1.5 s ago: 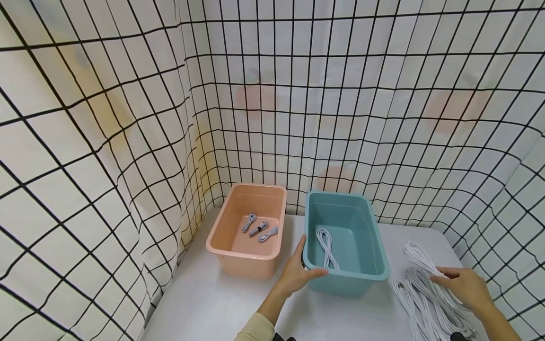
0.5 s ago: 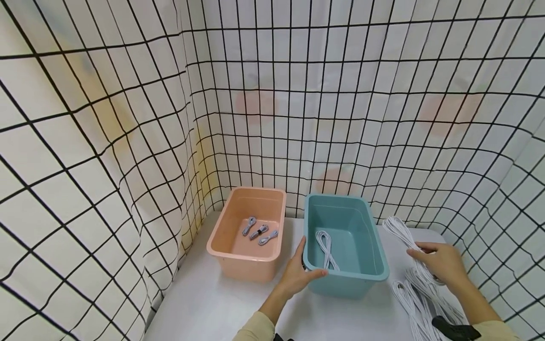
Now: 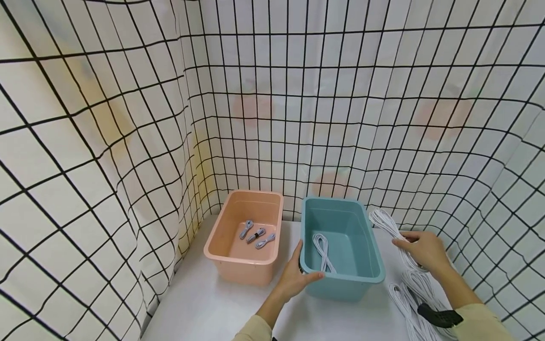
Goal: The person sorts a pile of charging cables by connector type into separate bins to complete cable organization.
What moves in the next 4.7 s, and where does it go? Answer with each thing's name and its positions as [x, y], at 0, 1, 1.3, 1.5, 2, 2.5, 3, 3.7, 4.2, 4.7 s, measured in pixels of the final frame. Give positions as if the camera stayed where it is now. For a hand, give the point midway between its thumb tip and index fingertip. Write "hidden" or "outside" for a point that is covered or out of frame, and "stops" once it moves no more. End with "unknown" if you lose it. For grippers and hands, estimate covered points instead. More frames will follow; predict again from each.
coiled white charging cable: [398, 239] [363, 225] [357, 226] [355, 225] [331, 254] stops
right hand: [400, 235] [366, 224] [360, 226] [358, 222] [365, 220] [378, 227] [400, 238] [420, 251] [430, 273] [431, 297]

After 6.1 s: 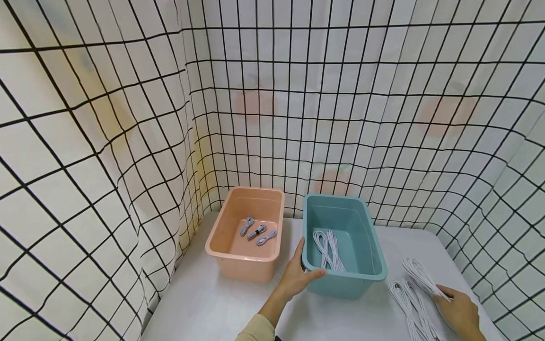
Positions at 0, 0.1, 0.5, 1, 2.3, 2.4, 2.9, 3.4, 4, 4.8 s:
coiled white charging cable: [438, 293] [438, 291] [439, 282] [432, 266] [388, 225] [385, 223] [342, 255] stops
right hand: [439, 290] [440, 288] [438, 277] [433, 261] [394, 227] [391, 226] [387, 215] [387, 220] [404, 233] [426, 280]

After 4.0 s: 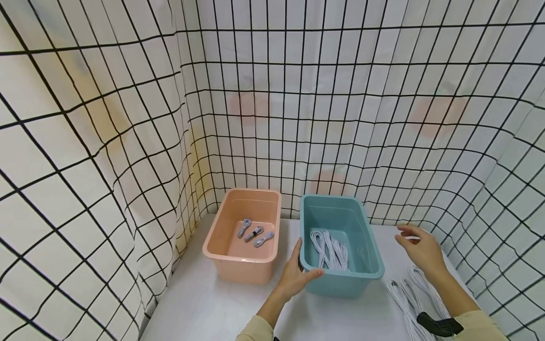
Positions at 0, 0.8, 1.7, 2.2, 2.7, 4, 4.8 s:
coiled white charging cable: [405, 312] [405, 312] [407, 310] [408, 309] [406, 302] [416, 251] [380, 227]
right hand: [399, 231] [421, 277] [407, 311] [408, 310] [404, 296] [414, 247] [382, 223]

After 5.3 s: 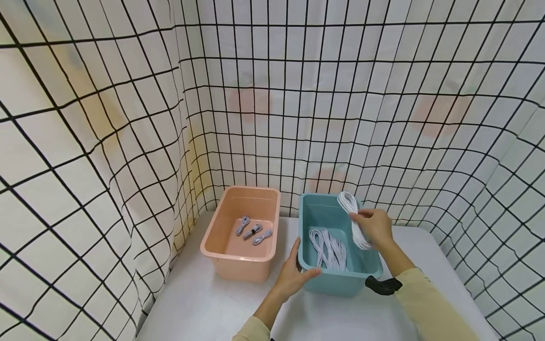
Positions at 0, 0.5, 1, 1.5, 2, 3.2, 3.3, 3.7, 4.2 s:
coiled white charging cable: [355, 220] [309, 242] stops
right hand: [355, 212] [352, 219] [358, 226] [378, 235] [403, 248] [417, 297] [417, 298] [418, 307] [419, 308]

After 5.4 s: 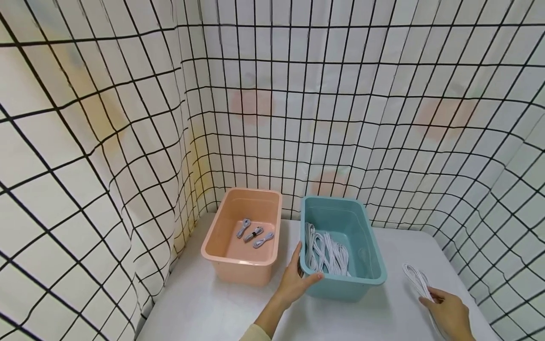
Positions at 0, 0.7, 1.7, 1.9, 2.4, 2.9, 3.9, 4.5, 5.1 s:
coiled white charging cable: [428, 297] [417, 254] [370, 224] [367, 223] [349, 254] stops
right hand: [428, 291] [418, 249] [371, 217] [373, 209] [378, 212] [382, 221] [414, 243] [441, 269] unknown

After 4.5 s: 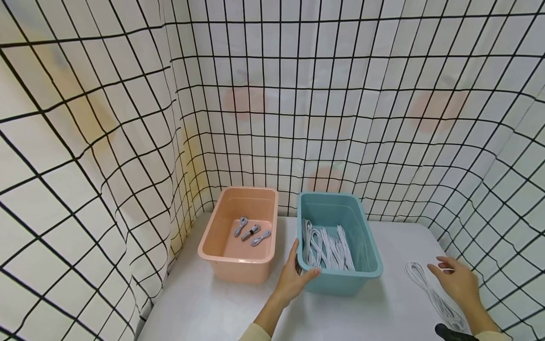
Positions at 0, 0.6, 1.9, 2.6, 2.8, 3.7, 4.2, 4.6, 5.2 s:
coiled white charging cable: [433, 296] hidden [431, 290] [420, 259] [416, 249] [398, 219] [380, 215] [365, 215] [357, 211]

